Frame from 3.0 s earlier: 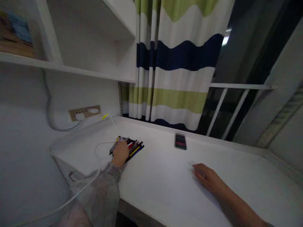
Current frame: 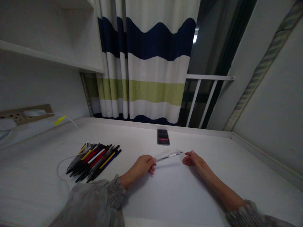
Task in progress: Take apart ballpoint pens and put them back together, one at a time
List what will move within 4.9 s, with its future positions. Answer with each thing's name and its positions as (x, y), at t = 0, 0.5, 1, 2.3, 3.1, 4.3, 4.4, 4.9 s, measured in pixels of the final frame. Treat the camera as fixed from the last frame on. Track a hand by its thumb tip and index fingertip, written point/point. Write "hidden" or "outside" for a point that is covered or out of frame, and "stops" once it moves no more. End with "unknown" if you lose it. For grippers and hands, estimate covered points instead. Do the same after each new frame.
translucent pen front barrel: (158, 160) (158, 157) (163, 162) (155, 154) (154, 161) (159, 166) (158, 165) (155, 166)
translucent pen rear barrel: (175, 154) (174, 150) (184, 158) (187, 157) (186, 164) hidden hidden hidden
black ink refill: (165, 158) (164, 153) (172, 160) (162, 155) (164, 157) (179, 166) (179, 167) (177, 173)
left hand: (157, 159)/(156, 167) (156, 155)/(156, 163) (162, 163)/(161, 167) (153, 154)/(152, 155) (153, 163)/(153, 162) (157, 170)/(160, 164) (157, 169)/(160, 163) (154, 169)/(155, 164)
right hand: (190, 151)/(184, 156) (184, 156)/(182, 160) (183, 158)/(183, 157) (188, 156)/(189, 157) (187, 166)/(182, 164) (182, 168)/(179, 171) (181, 171)/(177, 170) (177, 176)/(173, 170)

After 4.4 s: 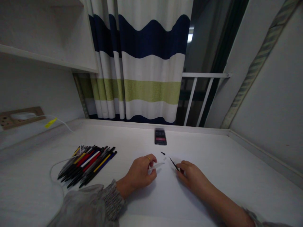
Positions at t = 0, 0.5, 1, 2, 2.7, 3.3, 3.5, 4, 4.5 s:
black ink refill: (177, 167) (174, 173) (177, 177) (175, 172) (173, 175) stops
small metal spring: (163, 163) (162, 162) (163, 165) (157, 171) stops
small white pen cam: (165, 159) (165, 159) (165, 159) (165, 159) (165, 159) (170, 164) (173, 166) (178, 172) hidden
left hand: (153, 170)/(156, 164) (151, 170)/(152, 165) (159, 167)/(159, 163) (151, 163)/(149, 162) (146, 168)/(148, 163) stops
right hand: (178, 171)/(174, 170) (175, 177)/(170, 171) (182, 167)/(179, 161) (177, 175)/(171, 169) (174, 171)/(170, 170) (164, 157)/(163, 159) (170, 158)/(168, 158) (179, 168)/(181, 171) (163, 154)/(163, 153)

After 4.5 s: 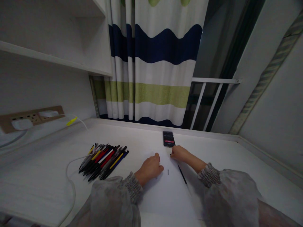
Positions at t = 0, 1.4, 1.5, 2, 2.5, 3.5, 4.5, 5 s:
small metal spring: (168, 172) (168, 172) (168, 172) (168, 172) (168, 172) (171, 161) (170, 158) (171, 164)
black pen plunger: (171, 155) (193, 174) stops
left hand: (159, 167)/(159, 162) (158, 164)/(157, 160) (156, 160)/(154, 157) (152, 157)/(150, 158) (155, 155)/(154, 156) (168, 161)/(170, 163) (168, 160)/(170, 155) (172, 165)/(176, 159)
right hand: (172, 156)/(173, 155) (200, 167)/(203, 172) (202, 163)/(206, 169) (205, 165)/(211, 169) (203, 159)/(206, 164) (187, 179)/(186, 180) (189, 177)/(186, 178) (188, 175)/(185, 177)

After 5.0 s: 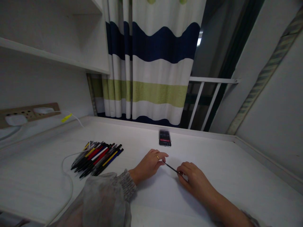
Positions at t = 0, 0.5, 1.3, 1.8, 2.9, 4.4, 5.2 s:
translucent pen front barrel: hidden (154, 170) (158, 156) (160, 157) (165, 163) (161, 165) hidden
black ink refill: (175, 170) (175, 166) (175, 168) (174, 166) (170, 164) (163, 164) hidden
black pen plunger: (186, 172) (186, 172) (186, 172) (186, 172) (186, 172) hidden (178, 166)
left hand: (164, 163)/(169, 157) (160, 163)/(151, 163) (158, 159)/(159, 156) (159, 158)/(162, 159) (168, 167)/(174, 164) (169, 165)/(171, 166) (169, 165)/(169, 163)
right hand: (180, 173)/(177, 175) (181, 172)/(179, 173) (181, 173)/(178, 174) (180, 171)/(174, 170) (184, 165)/(182, 158) (181, 169)/(181, 165) (182, 169)/(180, 171)

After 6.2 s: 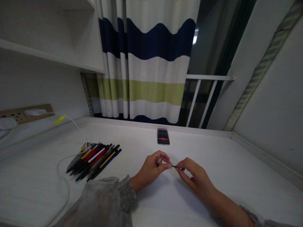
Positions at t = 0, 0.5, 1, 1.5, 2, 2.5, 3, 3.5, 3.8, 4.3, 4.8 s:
translucent pen rear barrel: hidden hidden hidden (192, 169) (190, 165) (184, 161) (183, 169) (179, 166) stops
black pen plunger: (175, 166) (174, 169) (174, 172) (170, 165) (168, 163) (168, 162) (168, 161) (168, 162) (168, 163) (169, 164) (172, 172)
left hand: (172, 166)/(169, 160) (173, 171)/(171, 164) (174, 174)/(172, 169) (170, 167)/(163, 160) (168, 164)/(162, 159) (167, 163)/(162, 158) (168, 162)/(162, 158) (168, 164)/(162, 158) (168, 164)/(163, 158) (168, 164)/(164, 157) (172, 173)/(168, 159)
right hand: (179, 169)/(176, 171) (176, 173)/(176, 172) (175, 174)/(177, 175) (190, 155)/(190, 157) (192, 167)/(193, 170) (183, 162)/(185, 165) (180, 167)/(183, 167) (178, 169)/(180, 169) (177, 169)/(179, 169) (177, 168)/(178, 168) (174, 174)/(172, 168)

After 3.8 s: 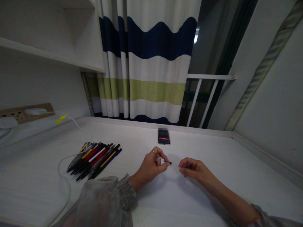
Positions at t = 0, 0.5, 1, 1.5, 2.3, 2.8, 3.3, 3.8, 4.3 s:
translucent pen rear barrel: (178, 166) (179, 166) (179, 167) (181, 172) (184, 163) (187, 166) (181, 173) (185, 162) (182, 162)
black pen plunger: (169, 163) (170, 164) (173, 172) (173, 170) (174, 165) (173, 164) (174, 171) hidden hidden
left hand: (169, 164)/(164, 158) (170, 164)/(165, 157) (173, 173)/(169, 159) (177, 177)/(172, 160) (174, 169)/(167, 155) (172, 165)/(166, 154) (175, 172)/(168, 159) (167, 160)/(164, 157) (168, 162)/(167, 164)
right hand: (178, 169)/(180, 170) (178, 169)/(179, 168) (175, 174)/(173, 169) (173, 178)/(174, 177) (181, 167)/(179, 163) (181, 167)/(179, 166) (176, 174)/(174, 174) (186, 159)/(182, 159) (180, 164)/(178, 163)

